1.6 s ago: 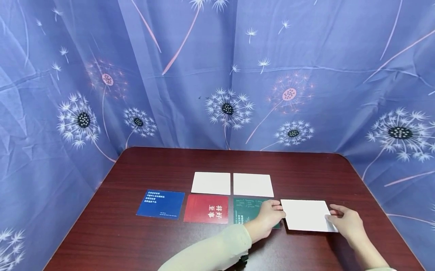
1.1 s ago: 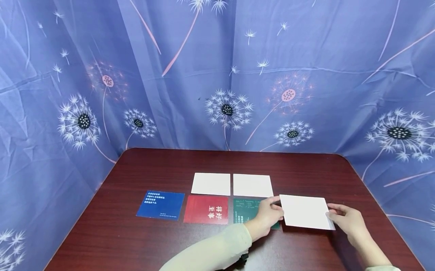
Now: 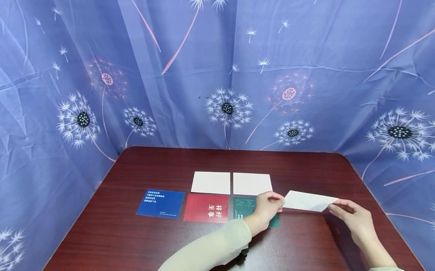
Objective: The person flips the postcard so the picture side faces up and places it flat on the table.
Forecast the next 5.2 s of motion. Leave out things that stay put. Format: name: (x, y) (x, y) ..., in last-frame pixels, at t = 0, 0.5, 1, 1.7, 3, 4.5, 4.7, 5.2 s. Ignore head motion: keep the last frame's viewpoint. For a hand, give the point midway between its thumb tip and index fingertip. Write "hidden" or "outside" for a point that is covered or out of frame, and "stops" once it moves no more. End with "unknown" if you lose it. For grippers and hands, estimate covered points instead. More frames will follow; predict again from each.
blue postcard with crescent moon: (309, 202) (308, 204) (305, 207) (306, 211) stops
left hand: (287, 201) (285, 200) (283, 201) (284, 207) (285, 208) (235, 172) (228, 170) (211, 169)
right hand: (333, 203) (335, 200) (327, 203) (325, 210) (330, 212) (265, 174) (256, 174) (237, 173)

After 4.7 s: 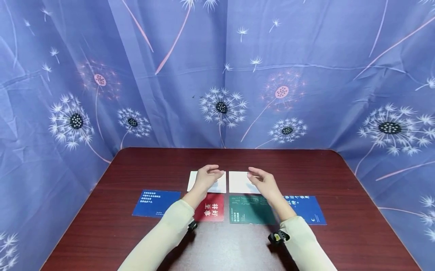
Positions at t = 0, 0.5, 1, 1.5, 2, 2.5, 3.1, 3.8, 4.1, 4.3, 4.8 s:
blue postcard with two large characters: (207, 182) (207, 182) (207, 182) (207, 181) (206, 181) (206, 179) (206, 176) (206, 174) stops
left hand: (223, 169) (206, 168) (195, 170) (194, 173) (193, 173) (192, 174) (191, 173) (191, 173) (191, 171) (190, 170) (189, 168)
right hand: (251, 172) (232, 172) (224, 175) (222, 178) (223, 178) (226, 176) (227, 175) (228, 173) (229, 171) stops

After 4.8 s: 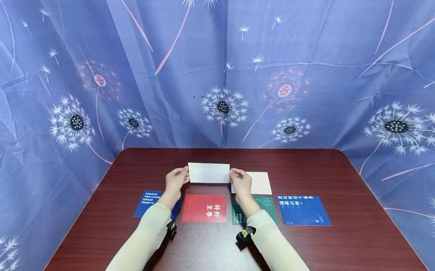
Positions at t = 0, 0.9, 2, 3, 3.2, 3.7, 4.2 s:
blue postcard with two large characters: (209, 173) (208, 173) (210, 176) (206, 177) (206, 180) stops
left hand: (190, 169) (190, 171) (194, 171) (192, 174) (192, 176) stops
right hand: (233, 171) (232, 171) (233, 171) (226, 174) (225, 176) stops

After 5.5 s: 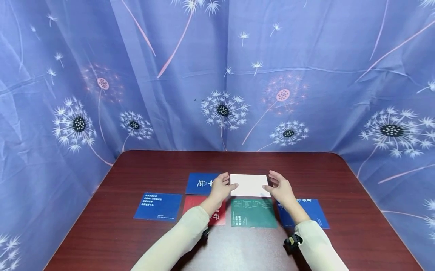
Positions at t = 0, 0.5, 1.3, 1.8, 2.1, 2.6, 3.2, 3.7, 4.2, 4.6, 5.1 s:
red postcard with six white characters: (249, 185) (250, 185) (250, 186) (251, 184) (250, 183) (251, 182) (252, 179) (252, 175) stops
left hand: (235, 179) (236, 182) (238, 182) (235, 181) (235, 181) (234, 181) (235, 178) (233, 173) stops
right hand: (269, 179) (268, 183) (270, 181) (271, 182) (271, 180) (272, 178) (273, 178) stops

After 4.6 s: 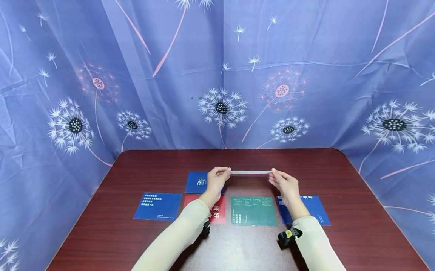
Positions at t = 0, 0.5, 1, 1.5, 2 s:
red postcard with six white characters: (251, 172) (250, 174) (250, 179) stops
left hand: (233, 169) (233, 172) (234, 176) (235, 180) (235, 180)
right hand: (275, 170) (273, 172) (273, 176) (273, 179) (273, 180)

